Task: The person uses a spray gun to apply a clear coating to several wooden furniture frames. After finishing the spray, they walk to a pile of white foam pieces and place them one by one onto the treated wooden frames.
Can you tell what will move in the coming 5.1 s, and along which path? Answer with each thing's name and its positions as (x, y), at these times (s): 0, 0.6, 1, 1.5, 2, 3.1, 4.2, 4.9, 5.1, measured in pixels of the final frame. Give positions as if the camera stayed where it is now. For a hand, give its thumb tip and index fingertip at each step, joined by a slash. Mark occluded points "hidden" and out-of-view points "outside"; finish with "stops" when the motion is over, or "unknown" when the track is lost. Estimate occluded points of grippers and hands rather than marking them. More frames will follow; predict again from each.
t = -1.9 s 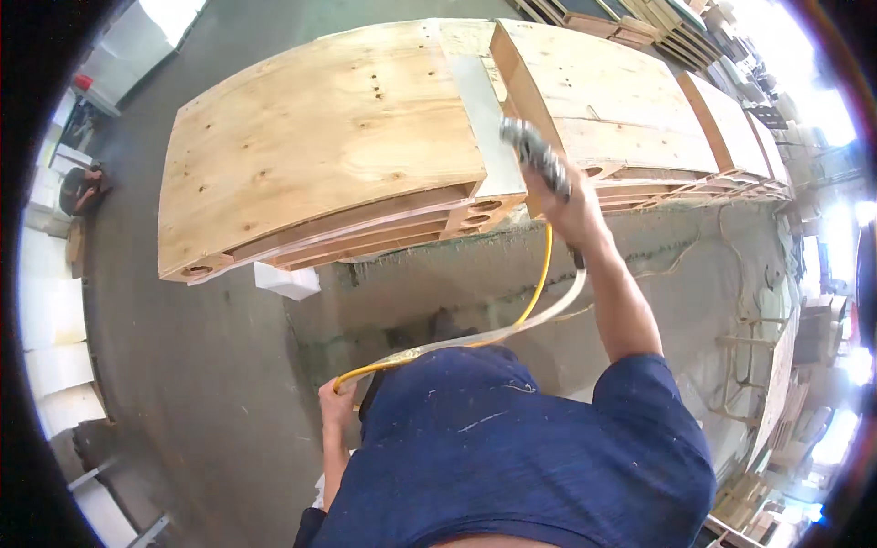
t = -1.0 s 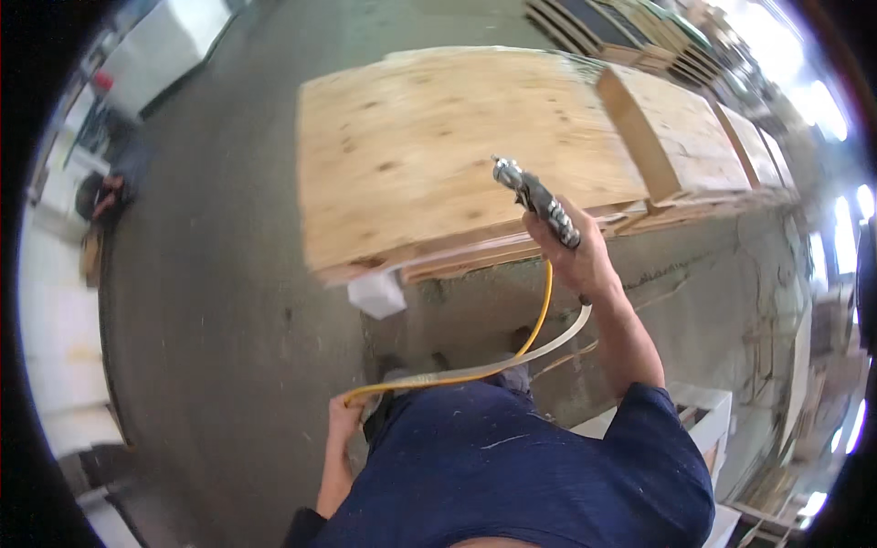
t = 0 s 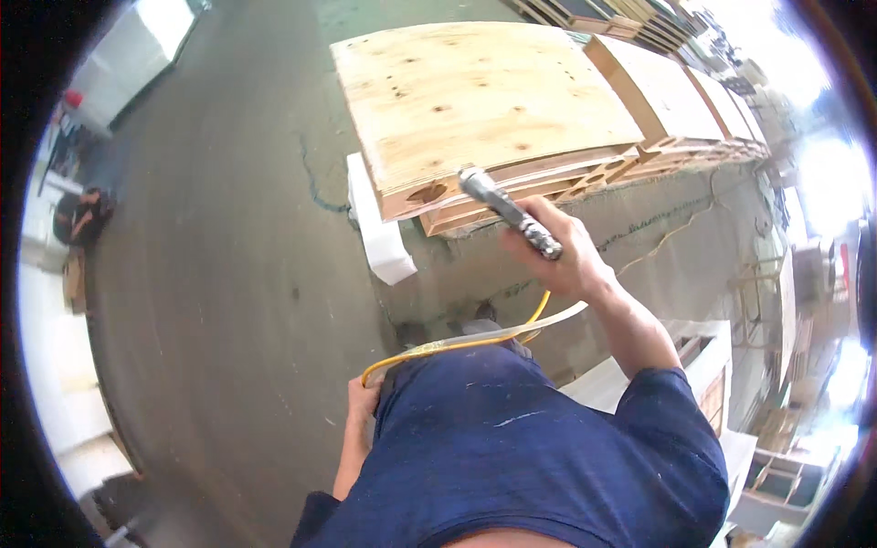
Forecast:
metal spray gun: (508, 211) (685, 180) (603, 176) (457, 131) (538, 285) (677, 245) (673, 204) (675, 216) (651, 197)
yellow and clear hose pair: (486, 338) (574, 320) (536, 324) (447, 323) (461, 359) (538, 349) (553, 324) (597, 307) (625, 273)
left hand: (382, 378)/(379, 376) (419, 365)/(414, 364) (402, 371)/(398, 369) (357, 389)/(355, 392) (356, 376)/(357, 377) (380, 379)/(375, 381) (392, 357)/(391, 357) (469, 282)/(460, 276) (500, 270)/(488, 255)
right hand: (509, 241)/(513, 217) (677, 184)/(669, 192) (597, 189)/(598, 186) (446, 163)/(460, 152) (531, 308)/(541, 289) (669, 249)/(660, 256) (660, 210)/(659, 209) (673, 228)/(677, 216) (648, 205)/(650, 196)

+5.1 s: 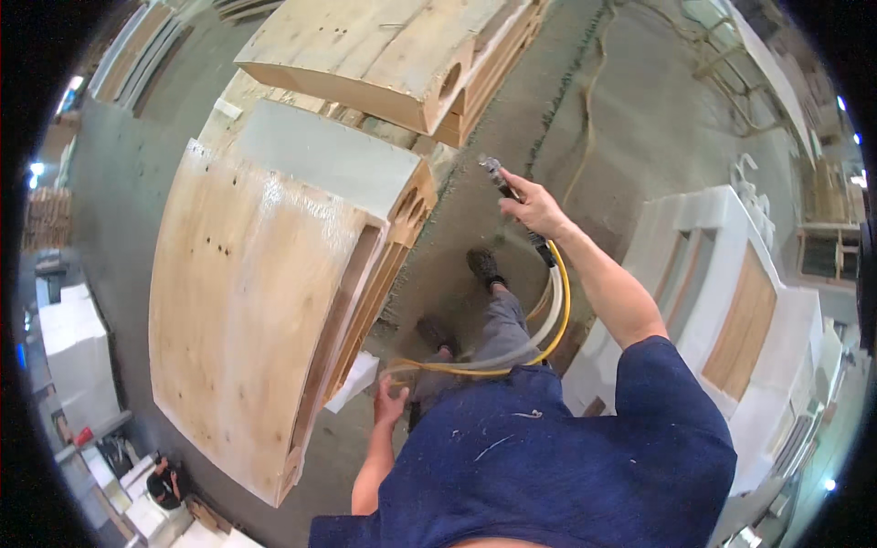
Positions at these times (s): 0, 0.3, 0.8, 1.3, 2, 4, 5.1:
metal spray gun: (502, 181) (458, 158) (583, 154) (737, 316) (716, 340) (721, 348) hidden
yellow and clear hose pair: (510, 363) (465, 282) (486, 312) (578, 309) (564, 341) (554, 47) (554, 47)
left hand: (406, 390)/(389, 379) (443, 411)/(435, 413) (420, 389)/(416, 388) (411, 362)/(409, 362) (492, 429)/(483, 428) (486, 255)/(483, 259) (651, 44)/(645, 46)
right hand: (502, 206)/(500, 174) (437, 168)/(432, 151) (556, 193)/(570, 183) (714, 301)/(724, 304) (704, 334)/(705, 334) (618, 255)/(616, 260) (701, 143)/(699, 150)

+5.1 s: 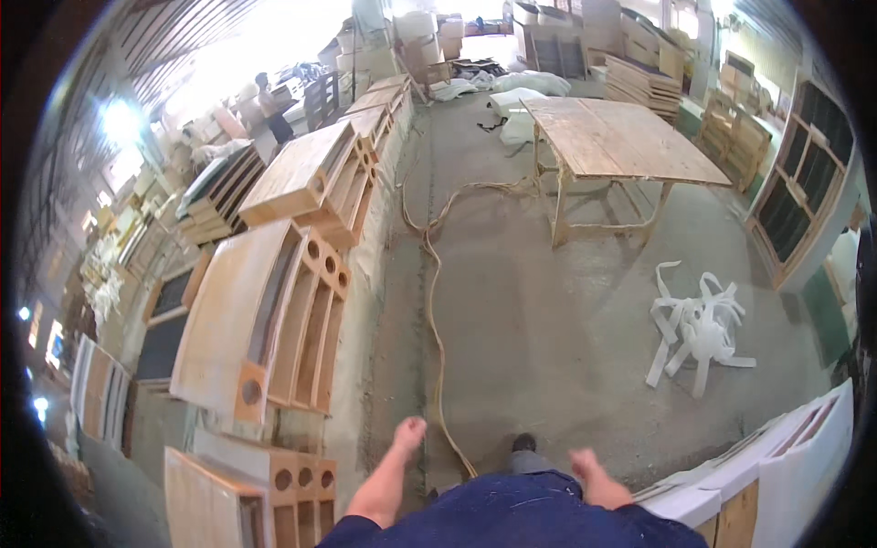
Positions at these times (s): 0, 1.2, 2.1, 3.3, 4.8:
bundle of white foam sheets: (519, 118) (519, 118) (519, 118) (519, 118) (537, 113)
left hand: (424, 423)/(423, 424) (468, 222)/(464, 230) (446, 109)/(445, 111) (457, 105)/(457, 108) (525, 117)/(521, 119)
right hand: (566, 456)/(569, 463) (539, 190)/(540, 194) (505, 129)/(509, 134) (506, 104)/(513, 107) (519, 110)/(529, 112)

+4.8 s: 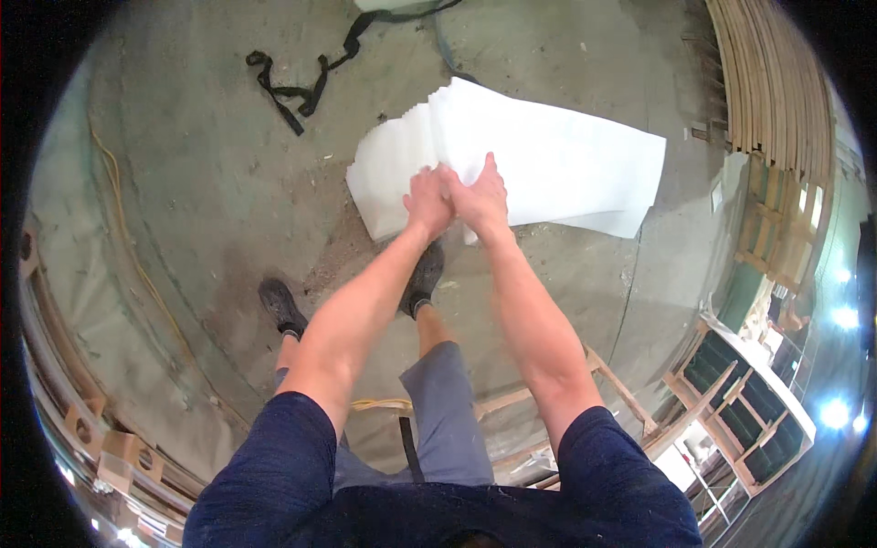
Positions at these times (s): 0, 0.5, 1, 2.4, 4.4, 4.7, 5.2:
bundle of white foam sheets: (534, 159) (664, 190) (739, 261) (789, 232) hidden hidden hidden
left hand: (460, 195)/(438, 164) (685, 247)/(647, 188) (785, 348)/(759, 275) (803, 325)/(809, 276) unknown
right hand: (442, 173)/(495, 156) (725, 253)/(700, 235) (786, 345)/(774, 323) (810, 334)/(826, 309) unknown

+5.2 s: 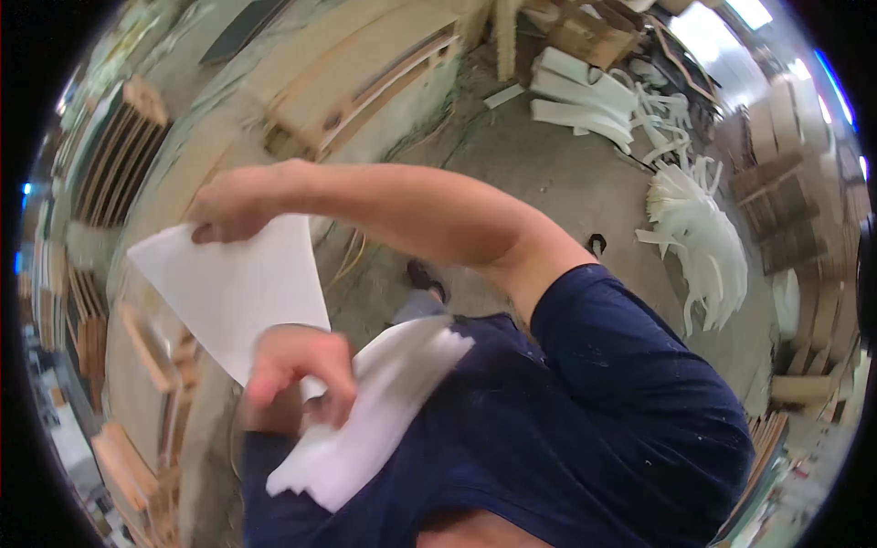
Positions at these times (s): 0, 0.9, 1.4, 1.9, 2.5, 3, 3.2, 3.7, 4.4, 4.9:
bundle of white foam sheets: (373, 408) (499, 206) (501, 199) (498, 143) (446, 150) (440, 153) (434, 151) (428, 145) (338, 195) (358, 143)
single white foam sheet: (240, 288) (284, 6) (353, 0) (374, 3) (360, 39) (357, 45) (357, 45) (358, 47) (384, 43) (395, 49)
left hand: (241, 409)/(323, 422) (299, 118)/(311, 89) (269, 157)/(249, 165) (296, 85)/(290, 95) (314, 114)/(312, 124) (318, 122)/(317, 130) (318, 123)/(316, 131) (316, 110)/(297, 113) (326, 109)/(304, 113) unknown

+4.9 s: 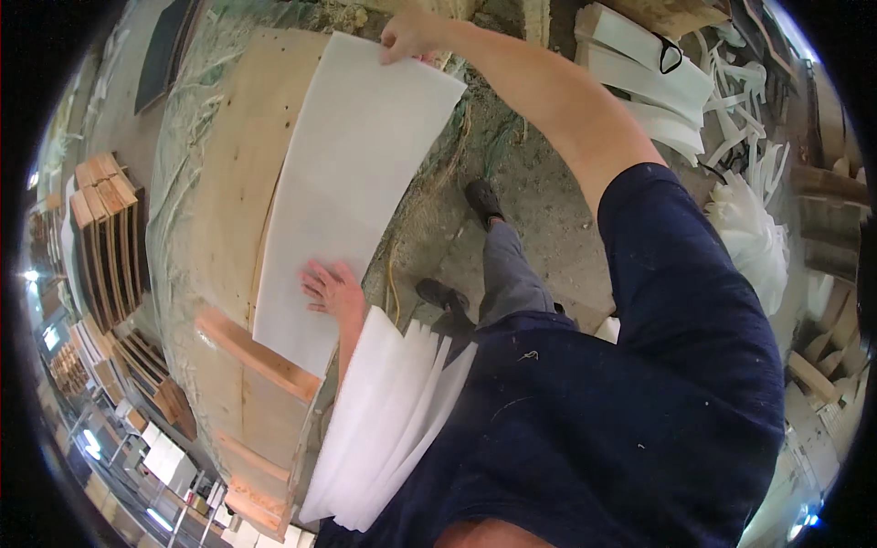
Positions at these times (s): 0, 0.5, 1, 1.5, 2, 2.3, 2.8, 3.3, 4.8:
bundle of white foam sheets: (385, 424) (385, 406) (418, 398) (432, 388) (404, 414) (386, 435) (367, 472) (396, 493) (370, 478)
single white foam sheet: (345, 192) (340, 192) (351, 185) (344, 197) (351, 193) (343, 204) (336, 231) (327, 252) (335, 232)
right hand: (382, 64)/(391, 56) (373, 73)/(377, 61) (389, 75)/(393, 65) (347, 98)/(341, 56) (435, 93)/(474, 69) (438, 115)/(478, 98) (396, 181)/(438, 154) (377, 247)/(416, 221) (376, 277)/(386, 244)

